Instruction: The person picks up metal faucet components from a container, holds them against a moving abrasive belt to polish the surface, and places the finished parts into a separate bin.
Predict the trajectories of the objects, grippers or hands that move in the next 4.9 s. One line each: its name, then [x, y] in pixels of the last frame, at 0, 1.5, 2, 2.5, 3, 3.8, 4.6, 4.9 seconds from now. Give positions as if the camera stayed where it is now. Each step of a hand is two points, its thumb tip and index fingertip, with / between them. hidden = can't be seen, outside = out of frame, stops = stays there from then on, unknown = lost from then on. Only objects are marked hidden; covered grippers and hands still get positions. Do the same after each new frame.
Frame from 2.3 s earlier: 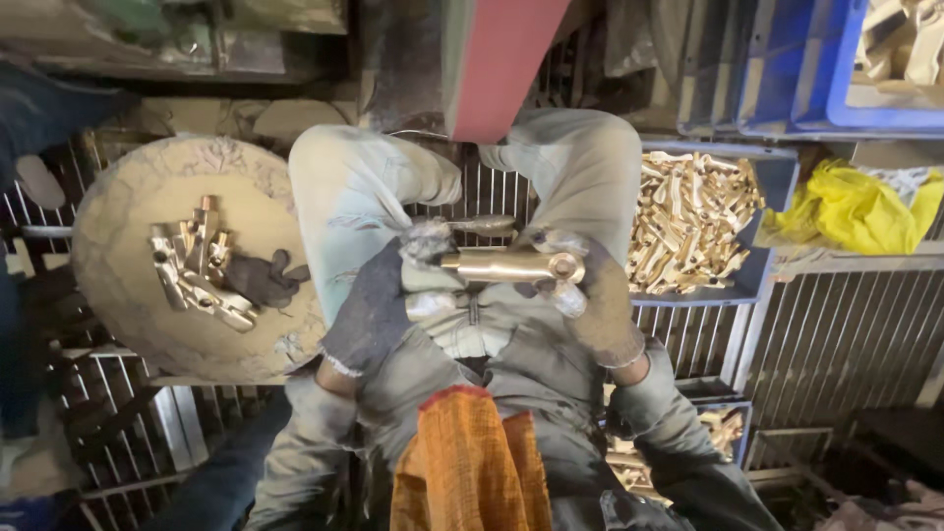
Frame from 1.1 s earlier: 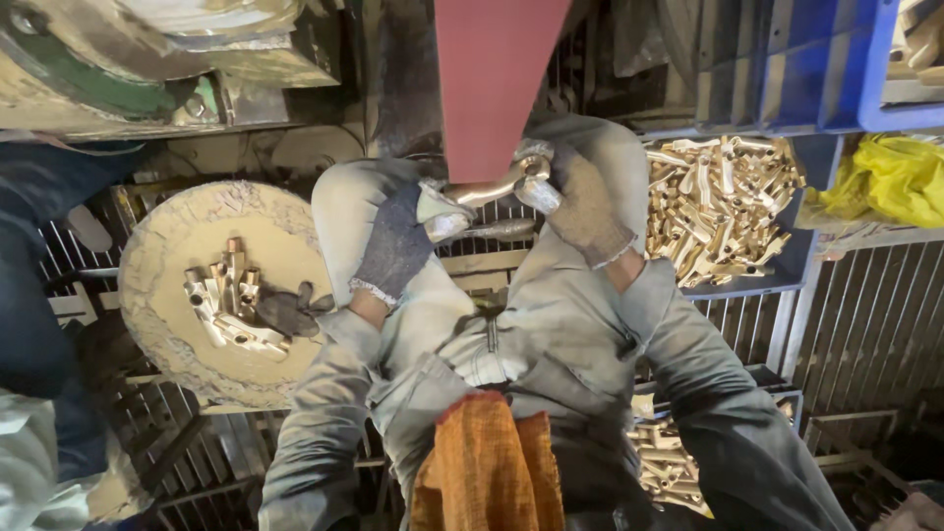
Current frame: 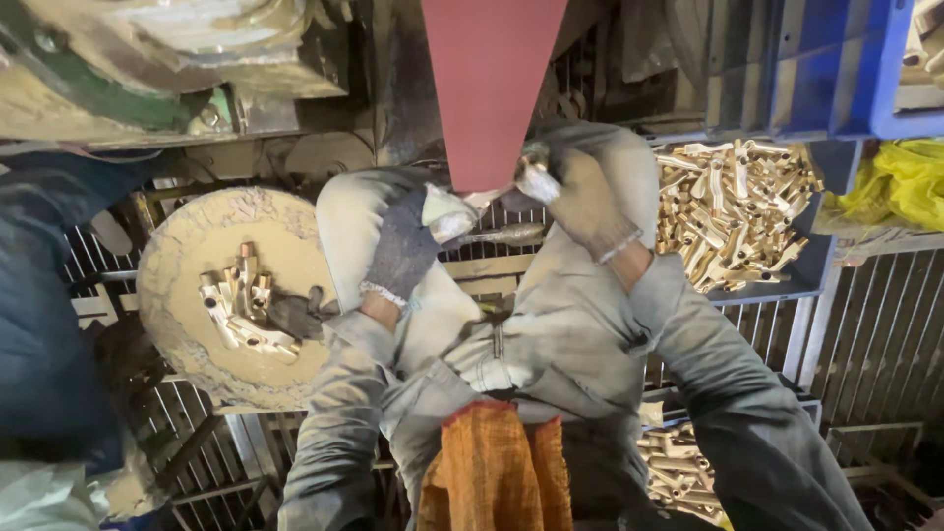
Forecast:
brass faucet handle: [494, 192] [541, 272] [507, 327] [519, 306] [511, 219] [508, 192] [519, 231] [511, 195]
left hand: [467, 219]/[454, 198] [507, 334]/[494, 291] [462, 325]/[466, 308] [452, 342]/[448, 297] [454, 250]/[435, 224] [450, 206]/[449, 193] [464, 256]/[453, 223] [461, 222]/[454, 202]
right hand: [520, 180]/[518, 165] [569, 246]/[524, 244] [516, 335]/[494, 293] [538, 329]/[549, 272] [520, 237]/[533, 188] [512, 167]/[521, 152] [535, 248]/[544, 201] [519, 205]/[529, 166]

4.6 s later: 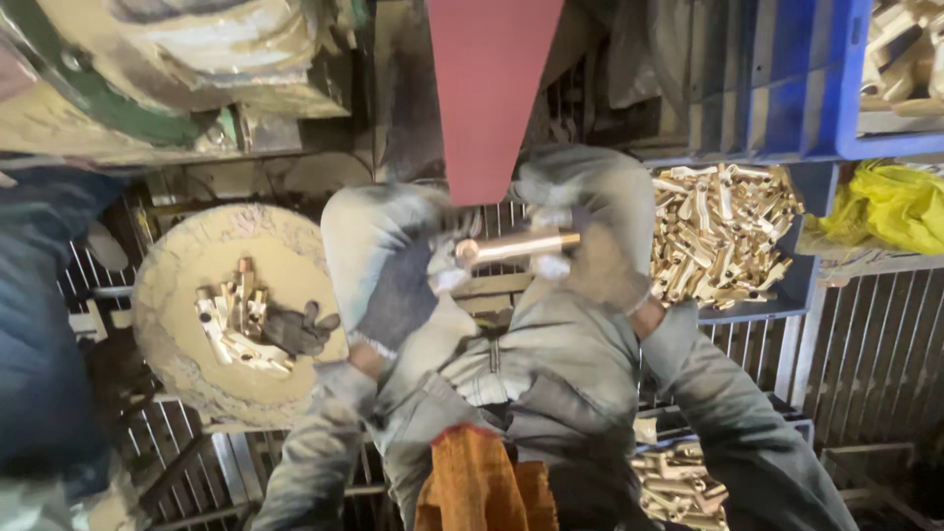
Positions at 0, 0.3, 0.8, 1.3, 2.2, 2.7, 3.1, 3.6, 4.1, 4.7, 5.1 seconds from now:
brass faucet handle: [516, 246] [509, 212] [504, 238] [494, 308] [493, 259] [489, 235] [495, 236] [504, 242] [503, 222] [523, 230] [693, 260]
left hand: [463, 270]/[452, 239] [460, 237]/[453, 219] [453, 258]/[455, 231] [471, 339]/[474, 291] [451, 241]/[455, 220] [477, 243]/[470, 221] [472, 238]/[476, 225] [476, 241]/[475, 224] [472, 242]/[475, 220] [450, 248]/[460, 226] [474, 267]/[480, 250]
right hand: [532, 262]/[540, 218] [517, 221]/[526, 184] [523, 239]/[520, 224] [504, 312]/[492, 266] [488, 268]/[485, 268] [511, 255]/[499, 229] [505, 256]/[504, 247] [507, 243]/[505, 247] [520, 224]/[525, 240] [564, 219]/[565, 209] [699, 258]/[680, 264]

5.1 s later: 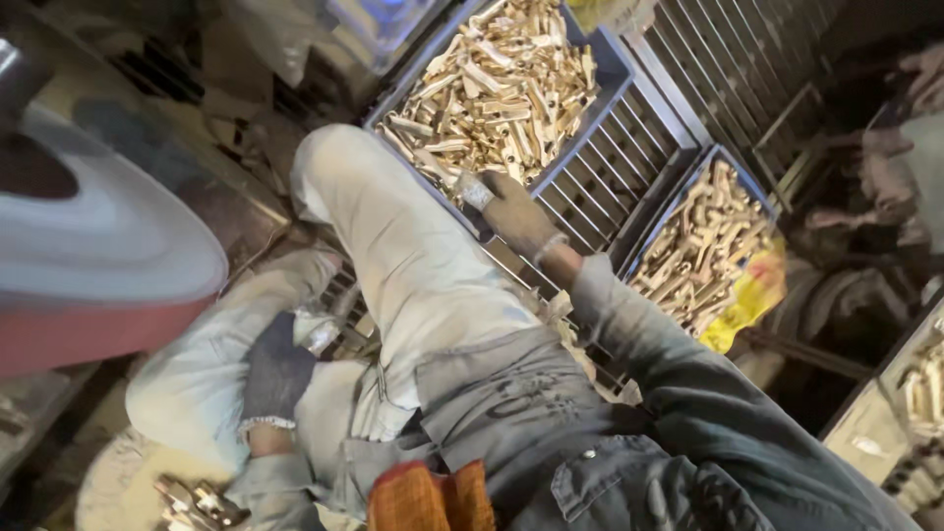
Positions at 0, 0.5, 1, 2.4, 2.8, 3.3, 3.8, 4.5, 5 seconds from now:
brass faucet handle: [462, 190] [500, 217] [498, 192] hidden hidden hidden hidden hidden hidden
brass faucet handle: hidden hidden hidden outside [167, 530] outside [175, 521] outside [258, 436]
left hand: [306, 338]/[302, 318] [328, 331]/[314, 309] [321, 342]/[318, 314] [190, 513]/[173, 520] [192, 499]/[175, 509] [220, 493]/[178, 496] [238, 478]/[205, 474] outside [228, 501]/[207, 458]
right hand: [459, 188]/[460, 198] [489, 218]/[505, 228] [492, 191]/[505, 186] [293, 335]/[273, 317] [290, 333]/[273, 313] [290, 335]/[269, 317] [291, 321]/[270, 303] [295, 325]/[267, 308] [288, 432]/[269, 390]

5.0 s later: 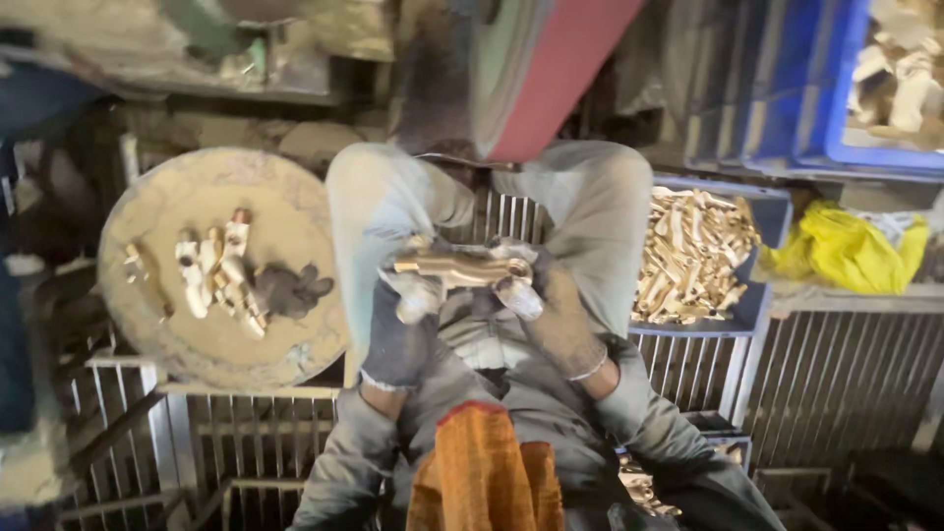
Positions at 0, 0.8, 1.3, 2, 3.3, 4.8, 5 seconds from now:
brass faucet handle: [462, 268] [553, 265] [541, 181] [536, 173] [530, 188] [520, 296] [527, 284]
left hand: [425, 285]/[425, 244] [511, 287]/[499, 238] [497, 213]/[469, 179] [505, 185]/[499, 181] [482, 205]/[460, 170] [482, 289]/[472, 268] [471, 289]/[465, 266]
right hand: [503, 288]/[499, 249] [581, 279]/[589, 237] [563, 188]/[567, 160] [560, 150]/[557, 155] [550, 185]/[563, 176] [522, 278]/[508, 243] [551, 325]/[538, 264]

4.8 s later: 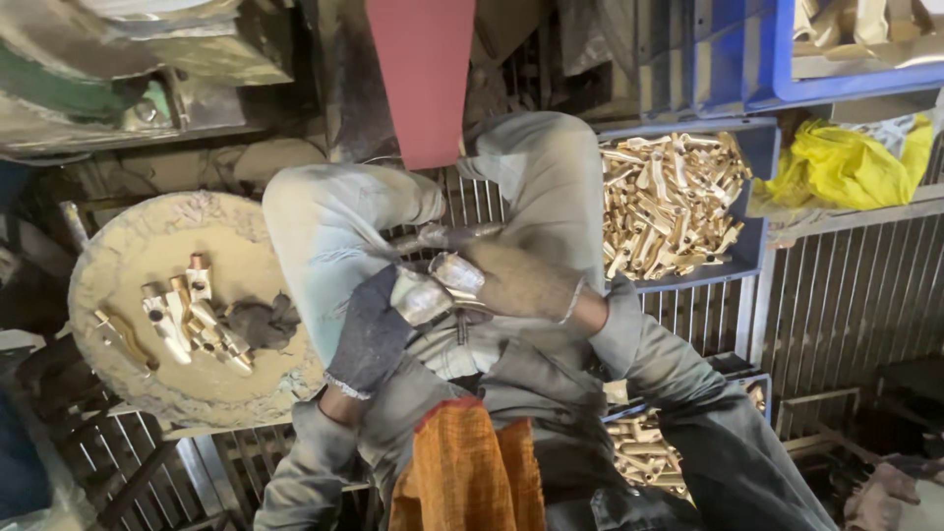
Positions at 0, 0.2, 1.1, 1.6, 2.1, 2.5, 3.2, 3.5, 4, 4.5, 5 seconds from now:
brass faucet handle: [457, 292] [452, 283] [468, 243] [458, 174] [461, 163] [458, 162] [466, 171] [467, 154] [470, 217] [456, 256] [444, 190]
left hand: [418, 293]/[407, 272] [400, 300]/[390, 276] [410, 279]/[396, 235] [403, 203]/[388, 185] [403, 187]/[392, 173] [395, 188]/[404, 175] [414, 204]/[407, 189] [414, 186]/[414, 180] [424, 251]/[416, 224] [435, 288]/[437, 237] [424, 205]/[412, 182]
right hand: [449, 278]/[432, 241] [478, 325]/[457, 262] [486, 252]/[490, 211] [462, 186]/[474, 144] [461, 143]/[475, 138] [461, 130]/[467, 136] [476, 188]/[490, 141] [468, 150]/[476, 131] [490, 227]/[490, 195] [465, 266]/[451, 224] [453, 218]/[444, 187]

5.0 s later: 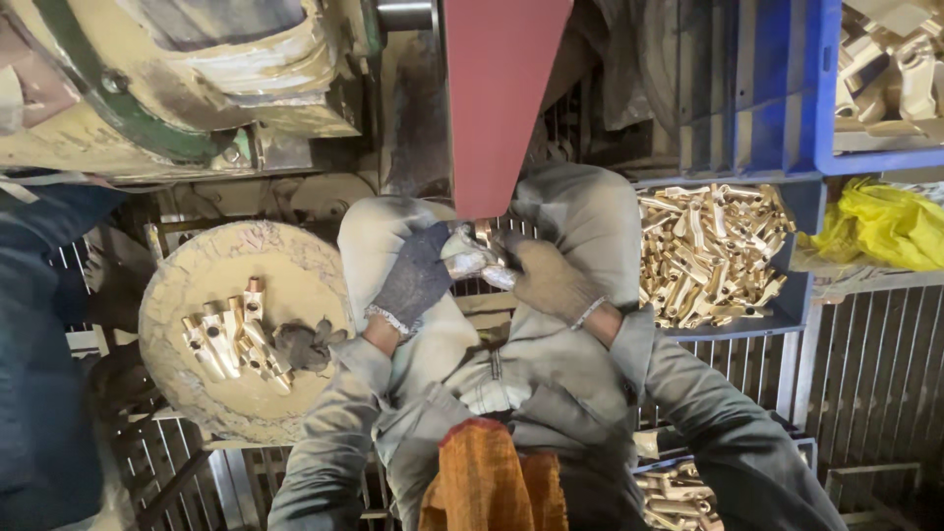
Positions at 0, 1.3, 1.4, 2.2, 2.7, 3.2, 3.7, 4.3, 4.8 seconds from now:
brass faucet handle: [490, 245] [498, 265] [499, 264] [505, 240] [501, 236] [494, 226] [508, 290] [580, 304] [677, 348]
left hand: [471, 258]/[460, 235] [462, 249]/[465, 235] [461, 253]/[466, 233] [480, 249]/[477, 229] [482, 248]/[479, 225] [473, 255]/[470, 231] [491, 316]/[498, 285] [512, 314]/[511, 287] [532, 273]/[536, 248]
right hand: [497, 272]/[490, 241] [491, 275]/[495, 268] [489, 271]/[487, 274] [519, 258]/[512, 238] [526, 244]/[519, 242] [523, 235]/[538, 245] [529, 311]/[549, 276] [599, 326]/[617, 297] [678, 343]/[674, 352]

